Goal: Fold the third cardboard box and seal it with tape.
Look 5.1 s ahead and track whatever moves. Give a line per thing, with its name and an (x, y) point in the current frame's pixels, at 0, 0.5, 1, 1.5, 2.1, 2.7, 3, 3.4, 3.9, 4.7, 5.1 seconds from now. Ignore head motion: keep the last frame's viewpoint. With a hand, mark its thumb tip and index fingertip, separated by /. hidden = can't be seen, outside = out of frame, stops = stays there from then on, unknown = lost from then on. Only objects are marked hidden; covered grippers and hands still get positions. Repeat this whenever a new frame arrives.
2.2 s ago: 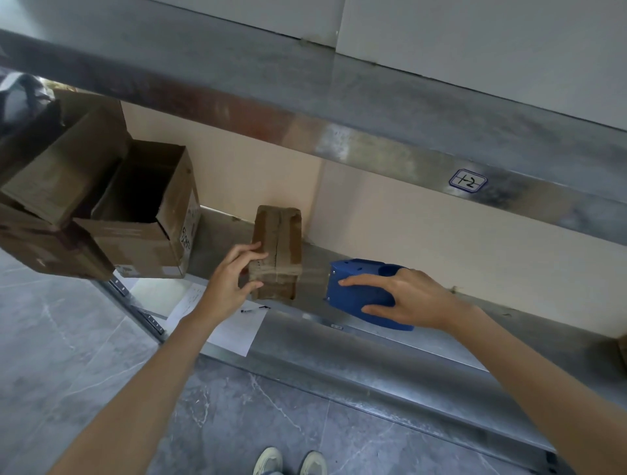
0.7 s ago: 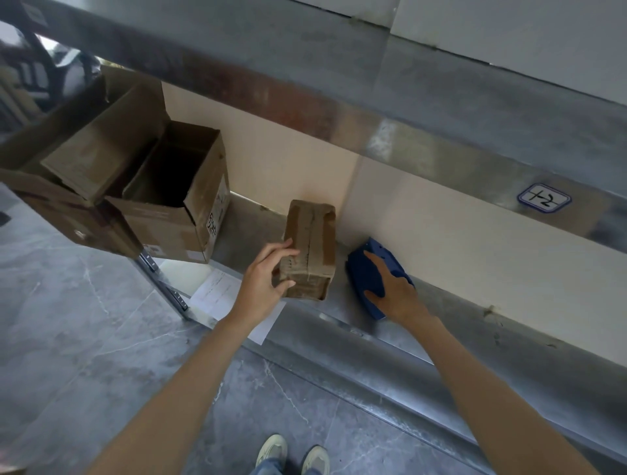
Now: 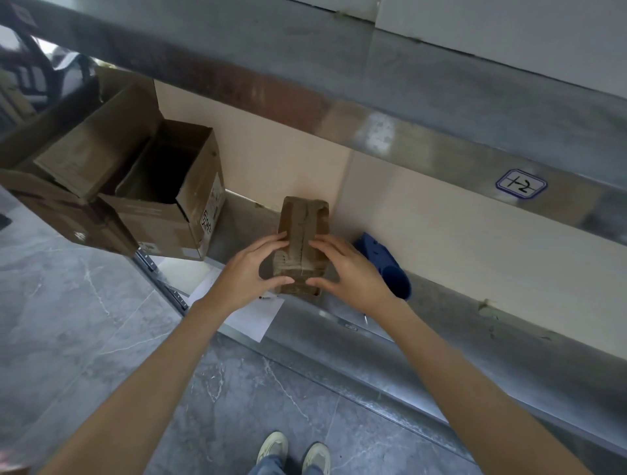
small taped cardboard box: (302, 245) (301, 246) (301, 246) (302, 245) (302, 245) (301, 246) (301, 246) (299, 253) (291, 256) (295, 263) (298, 260)
left hand: (293, 278)/(289, 241) (294, 275)/(288, 243) (277, 259)/(285, 244) (274, 261)/(287, 243) (279, 260)/(287, 244) (289, 275)/(285, 243) (296, 274)/(285, 245) (280, 277)/(272, 246) (288, 292)/(257, 244) (272, 274)/(259, 228) (287, 242)/(268, 218)
right hand: (308, 279)/(312, 240) (304, 274)/(313, 248) (315, 256)/(312, 248) (322, 264)/(313, 245) (320, 259)/(313, 248) (304, 271)/(312, 249) (303, 272)/(313, 249) (308, 289)/(306, 258) (296, 289)/(288, 260) (327, 278)/(330, 244) (312, 240)/(318, 221)

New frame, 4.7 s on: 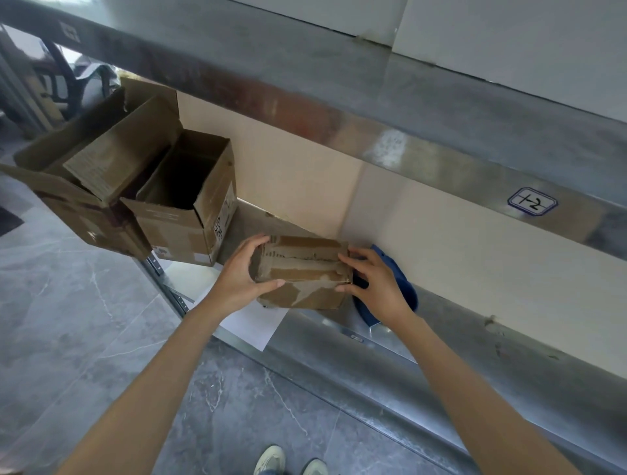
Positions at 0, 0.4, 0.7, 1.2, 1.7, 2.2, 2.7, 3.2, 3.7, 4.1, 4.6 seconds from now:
small taped cardboard box: (305, 271) (308, 267) (304, 263) (308, 262) (308, 266) (303, 261) (289, 254) (289, 262) (299, 248) (446, 293) outside
left hand: (282, 281)/(271, 236) (298, 250)/(280, 227) (294, 250)/(284, 235) (298, 254)/(287, 232) (301, 257)/(287, 231) (289, 249)/(290, 230) (285, 255)/(281, 216) (286, 272)/(286, 235) (302, 252)/(299, 206) (407, 281)/(417, 220) (603, 373)/(606, 313)
right hand: (336, 288)/(339, 254) (323, 250)/(329, 231) (317, 250)/(322, 236) (318, 249)/(324, 232) (313, 256)/(323, 237) (315, 252)/(324, 237) (321, 240)/(343, 228) (327, 258)/(353, 245) (324, 268)/(366, 242) (450, 305)/(508, 288) outside

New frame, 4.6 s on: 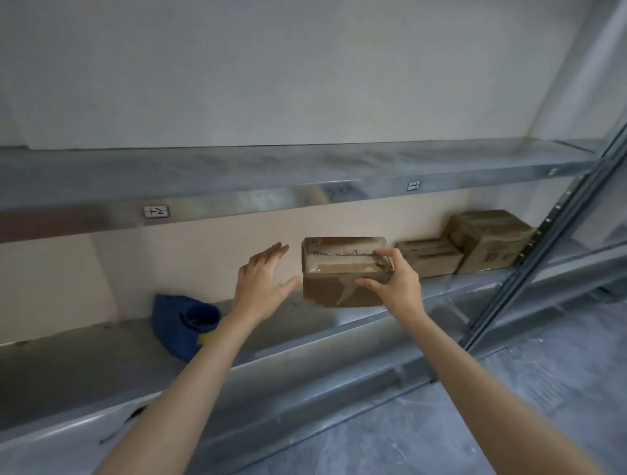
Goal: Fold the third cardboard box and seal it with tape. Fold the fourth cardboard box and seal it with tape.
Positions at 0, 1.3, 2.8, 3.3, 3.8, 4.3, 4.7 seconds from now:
small taped cardboard box: (345, 270) (381, 265) (355, 269) stops
left hand: (298, 273)/(285, 243) (362, 260)/(344, 241) (43, 401)/outside outside outside outside outside
right hand: (354, 281)/(374, 255) (397, 264)/(403, 249) (122, 332)/(121, 286) outside outside outside outside/(26, 314)

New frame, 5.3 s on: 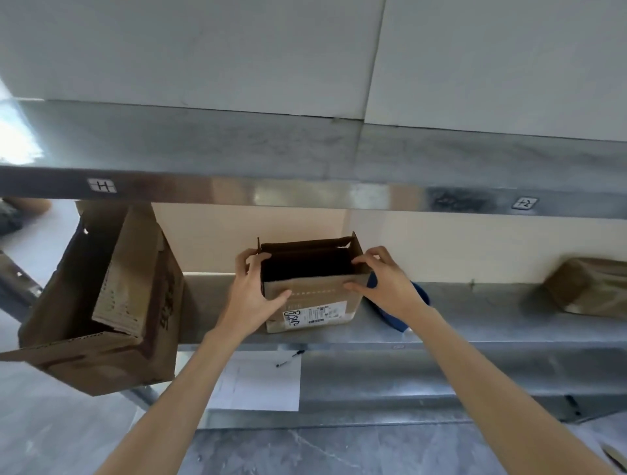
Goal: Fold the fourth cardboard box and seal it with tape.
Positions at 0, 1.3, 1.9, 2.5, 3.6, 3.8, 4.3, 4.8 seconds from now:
blue tape dispenser: (400, 307) (400, 307) (400, 307) (400, 307) (400, 307) (400, 307) (398, 294) (399, 295)
cardboard box with white shipping label: (312, 284) (307, 285) (304, 280) (305, 284) (331, 290) (333, 290) stops
left hand: (290, 292)/(271, 257) (297, 296)/(283, 271) (275, 279)/(259, 258) (278, 282)/(268, 251) (321, 288)/(313, 268) stops
right hand: (345, 285)/(353, 263) (329, 270)/(328, 256) (339, 271)/(343, 251) (332, 279)/(336, 242) (344, 276)/(342, 258) (354, 265)/(348, 256) (383, 304)/(392, 272) (396, 304)/(397, 265)

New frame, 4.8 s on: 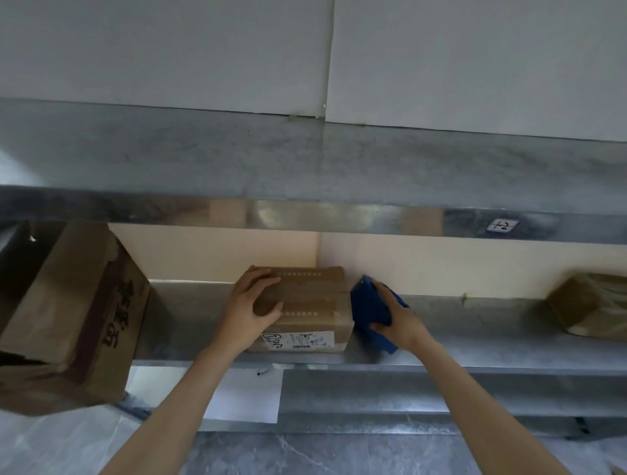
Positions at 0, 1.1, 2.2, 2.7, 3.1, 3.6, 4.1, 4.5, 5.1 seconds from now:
blue tape dispenser: (377, 312) (311, 290) (298, 314) (296, 317) (296, 314) (356, 310) (365, 309) (365, 305) (354, 298)
cardboard box with white shipping label: (301, 309) (300, 325) stops
left hand: (280, 304)/(278, 281) (277, 310)/(267, 277) (251, 292)/(276, 271) (248, 293)/(276, 276) (252, 285)/(267, 272) (225, 280)/(228, 265) (247, 286)/(240, 253) (259, 302)/(249, 255) (258, 303)/(247, 267)
right hand: (372, 322)/(377, 278) (307, 295)/(289, 262) (295, 323)/(274, 286) (289, 335)/(267, 290) (291, 325)/(268, 283) (347, 320)/(321, 280) (362, 326)/(338, 276) (351, 310)/(337, 268) (334, 299)/(320, 271)

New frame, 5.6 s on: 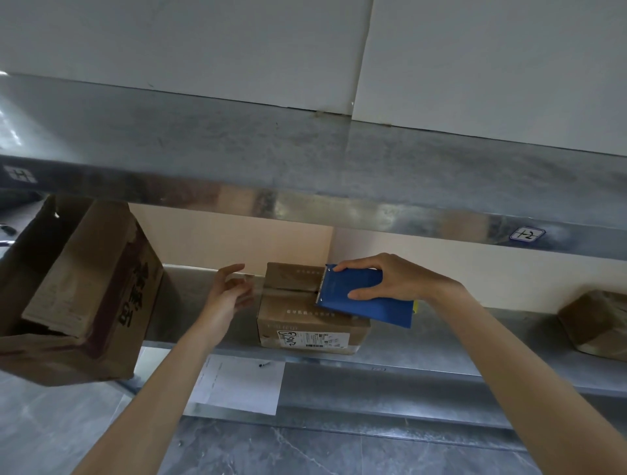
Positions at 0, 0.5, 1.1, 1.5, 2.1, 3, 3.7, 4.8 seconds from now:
blue tape dispenser: (364, 295) (363, 296) (367, 293) (368, 301) (419, 307) (429, 321) (411, 320) (390, 309)
cardboard box with white shipping label: (310, 309) (310, 309) (312, 310) (311, 312) (318, 311) (323, 311) (320, 311) (315, 305)
left hand: (249, 285)/(246, 268) (261, 288)/(258, 278) (322, 310)/(305, 265) (320, 329)/(306, 265) (320, 332)/(313, 267) (321, 332)/(313, 266) (322, 332)/(313, 266) (322, 324)/(301, 265)
right hand: (345, 291)/(332, 266) (347, 293)/(334, 266) (352, 292)/(338, 261) (353, 297)/(338, 269) (409, 307)/(386, 277) (415, 321)/(394, 295) (388, 320)/(371, 292) (371, 319)/(374, 278)

